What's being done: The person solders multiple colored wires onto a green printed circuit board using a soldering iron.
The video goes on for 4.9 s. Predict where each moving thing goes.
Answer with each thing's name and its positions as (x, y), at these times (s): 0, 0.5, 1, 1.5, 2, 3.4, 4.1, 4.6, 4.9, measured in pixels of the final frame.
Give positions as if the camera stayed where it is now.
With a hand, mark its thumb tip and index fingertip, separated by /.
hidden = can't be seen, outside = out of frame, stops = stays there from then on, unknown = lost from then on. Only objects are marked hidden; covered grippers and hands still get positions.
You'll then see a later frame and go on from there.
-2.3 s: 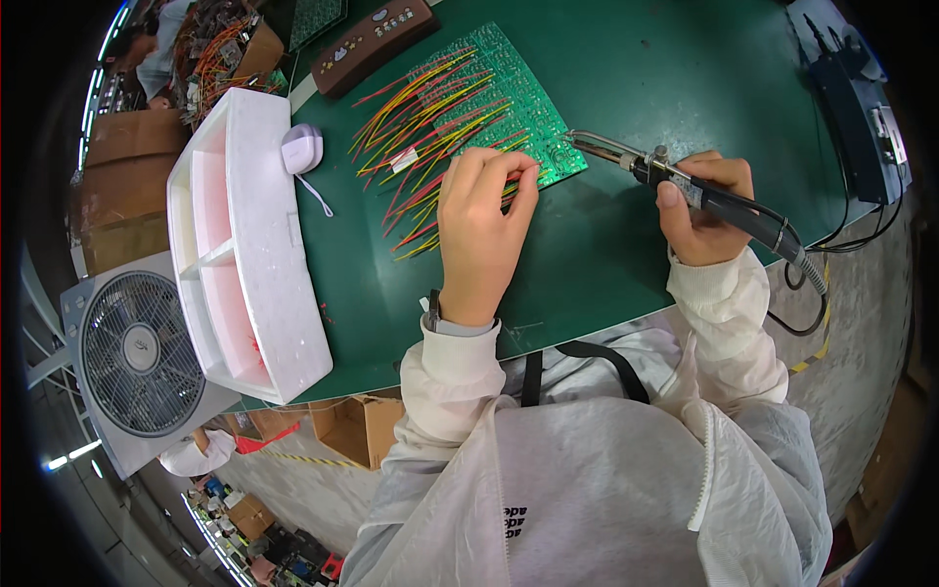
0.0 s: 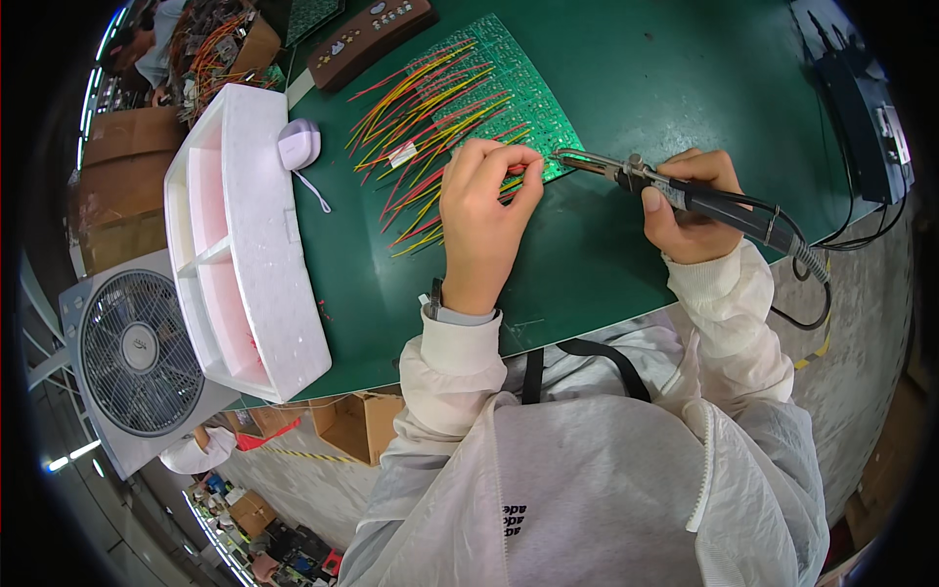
soldering iron with solder feed tube: (678, 192) (680, 193) (682, 192) (690, 185) (713, 156) (706, 131) (701, 129) (696, 139) (694, 138)
green circuit board with red and yellow wires: (496, 104) (496, 104) (496, 104) (496, 104) (502, 123) (515, 165) stops
left hand: (533, 166)/(527, 158) (533, 166)/(527, 158) (532, 167)/(528, 158) (532, 165)/(526, 157) (539, 184)/(533, 180) (245, 291)/(236, 277) (260, 264)/(255, 267) (239, 268)/(243, 270) (242, 259)/(242, 255)
right hand: (640, 193)/(671, 171) (640, 195)/(674, 172) (639, 191)/(672, 172) (650, 184)/(680, 167) (677, 148)/(703, 136) (681, 127)/(702, 119) (675, 123)/(696, 115) (662, 134)/(684, 118) (659, 135)/(681, 120)

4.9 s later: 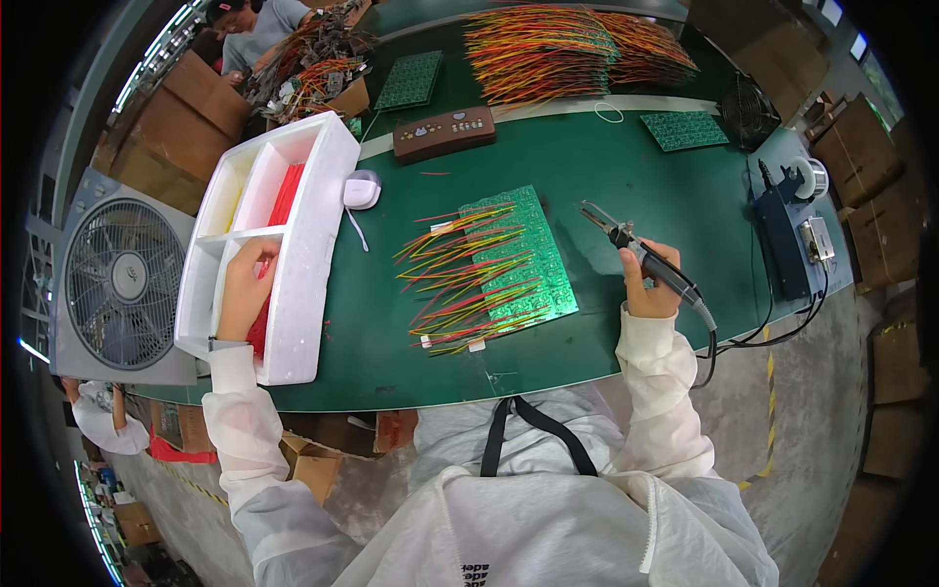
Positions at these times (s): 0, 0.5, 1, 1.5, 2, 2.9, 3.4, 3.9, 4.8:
soldering iron with solder feed tube: (646, 257) (647, 257) (646, 254) (638, 217) (623, 228) (620, 229) (617, 226) (614, 226) (622, 220)
short red wire: (264, 264) (269, 236) (323, 234) (432, 217) (524, 208) (531, 210) (531, 209) (530, 209) hidden
left hand: (275, 256)/(276, 254) (276, 241)/(269, 225) (331, 239)/(330, 234) (518, 210)/(515, 207) (520, 215)/(517, 209) stops
right hand: (622, 253)/(639, 244) (625, 252)/(644, 243) (626, 252)/(645, 241) (611, 216)/(629, 205) (602, 228)/(623, 217) (595, 230)/(616, 221) (590, 228)/(610, 217) (588, 228)/(606, 217) (597, 221)/(616, 209)

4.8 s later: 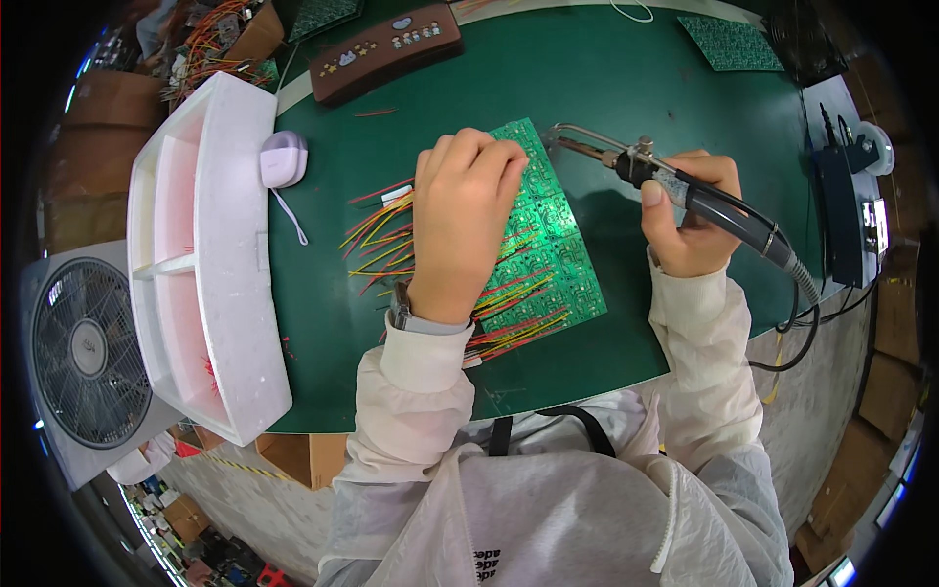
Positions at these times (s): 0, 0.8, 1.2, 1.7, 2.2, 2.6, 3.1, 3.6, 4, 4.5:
soldering iron with solder feed tube: (678, 186) (676, 183) (676, 185) (674, 182) (688, 190) (681, 194) (692, 235) (684, 241) (680, 241) (683, 231)
short red wire: hidden hidden hidden (210, 282) (359, 245) (527, 184) (531, 199) (538, 198) stops
left hand: (518, 168)/(513, 156) (219, 304)/(214, 298) (209, 292)/(205, 291) (221, 291)/(216, 286) (357, 264)/(350, 237) (515, 190)/(515, 182) (526, 204)/(520, 201) stops
right hand: (639, 184)/(668, 167) (641, 175)/(668, 162) (643, 176)/(667, 162) (639, 173)/(663, 159) (650, 183)/(678, 167) (649, 193)/(675, 179) (671, 228)/(695, 224) (660, 237)/(690, 230) (654, 237)/(688, 229) (651, 238)/(683, 216)

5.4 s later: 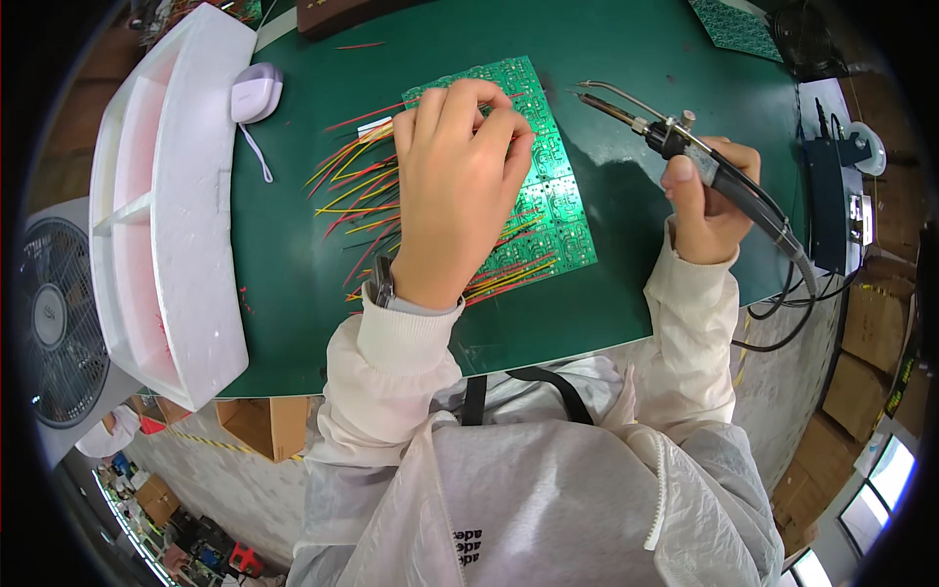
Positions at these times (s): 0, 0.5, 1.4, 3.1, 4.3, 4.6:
soldering iron with solder feed tube: (701, 163) (683, 181) (682, 184) (694, 185) (709, 153) (712, 154)
green circuit board with red and yellow wires: (506, 176) (506, 176) (506, 176) (506, 176) (499, 129) (504, 131)
left hand: (516, 142)/(517, 135) (520, 137)/(517, 131) (517, 137)/(515, 133) (520, 134)/(517, 136) (529, 242)/(531, 170) (137, 266)/(136, 247)
right hand: (673, 160)/(702, 151) (649, 176)/(683, 173) (647, 178)/(681, 175) (659, 183)/(696, 178) (682, 149)/(709, 142) (684, 148)/(710, 142)

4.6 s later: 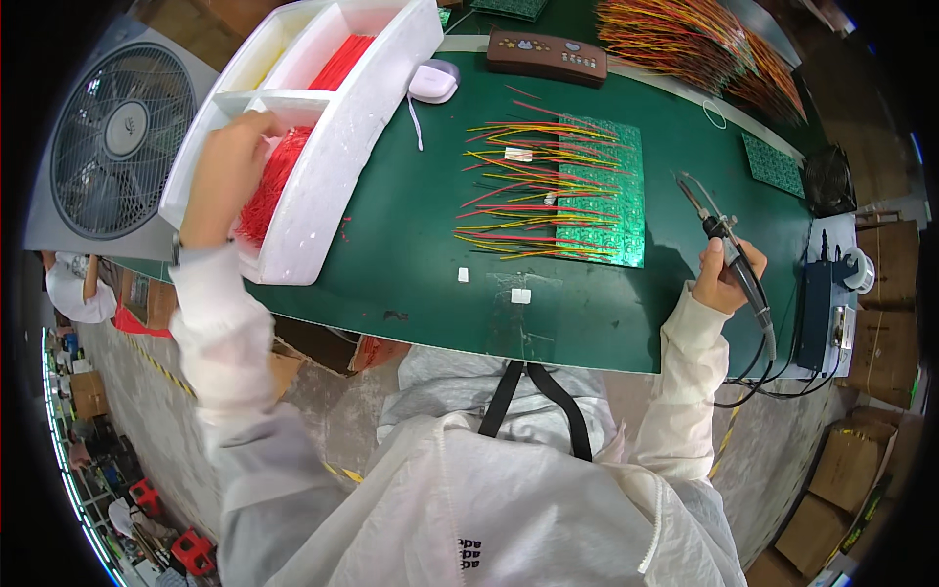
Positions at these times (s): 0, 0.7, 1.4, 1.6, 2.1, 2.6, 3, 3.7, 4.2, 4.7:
soldering iron with solder feed tube: (729, 248) (726, 246) (727, 247) (726, 246) (723, 246) (717, 279) (719, 298) (714, 267) stops
short red wire: hidden (291, 146) (307, 119) (305, 119) (309, 115) (500, 163) (625, 218) (627, 206) stops
left hand: (268, 139)/(279, 125) (287, 150)/(285, 145) (312, 119)/(315, 117) (310, 114)/(314, 117) (306, 109)/(309, 114) (618, 215)/(618, 210) (612, 214)/(614, 208) (607, 199)/(611, 198) (608, 201)/(612, 197) unknown
right hand: (712, 240)/(730, 240) (710, 240)/(728, 240) (708, 240)/(728, 240) (708, 239)/(728, 239) (704, 240)/(724, 238) (697, 268)/(722, 271) (703, 286)/(723, 294) (695, 257)/(724, 263) (690, 253)/(719, 260) (693, 252)/(716, 265)

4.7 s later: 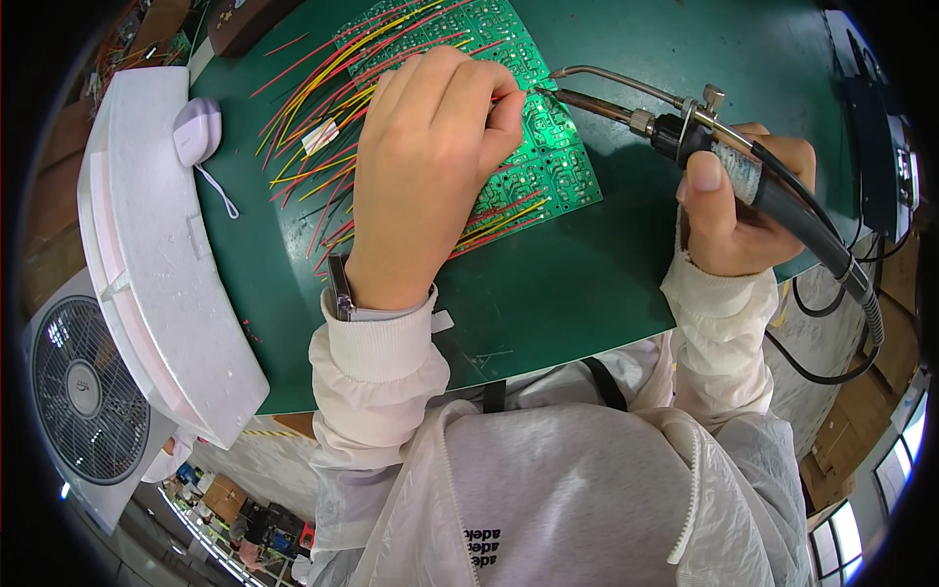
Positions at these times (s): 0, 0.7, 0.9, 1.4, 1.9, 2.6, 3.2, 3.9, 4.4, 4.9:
soldering iron with solder feed tube: (729, 160) (731, 158) (719, 174) (715, 177) (722, 180) (779, 158) (757, 147) (732, 144) (724, 153) (747, 193)
short red wire: (528, 92) (530, 91) (529, 92) (531, 92) (532, 94) hidden hidden (472, 103) (472, 103) hidden
short red wire: hidden hidden hidden hidden hidden hidden hidden hidden (136, 320) (535, 129)
right hand: (682, 155)/(734, 151) (685, 155)/(723, 139) (669, 175)/(722, 145) (667, 182)/(722, 151) (674, 179)/(724, 148) (760, 167)/(793, 147) (745, 149)/(747, 120) (693, 149)/(738, 121) (684, 158)/(733, 128) (710, 184)/(747, 177)

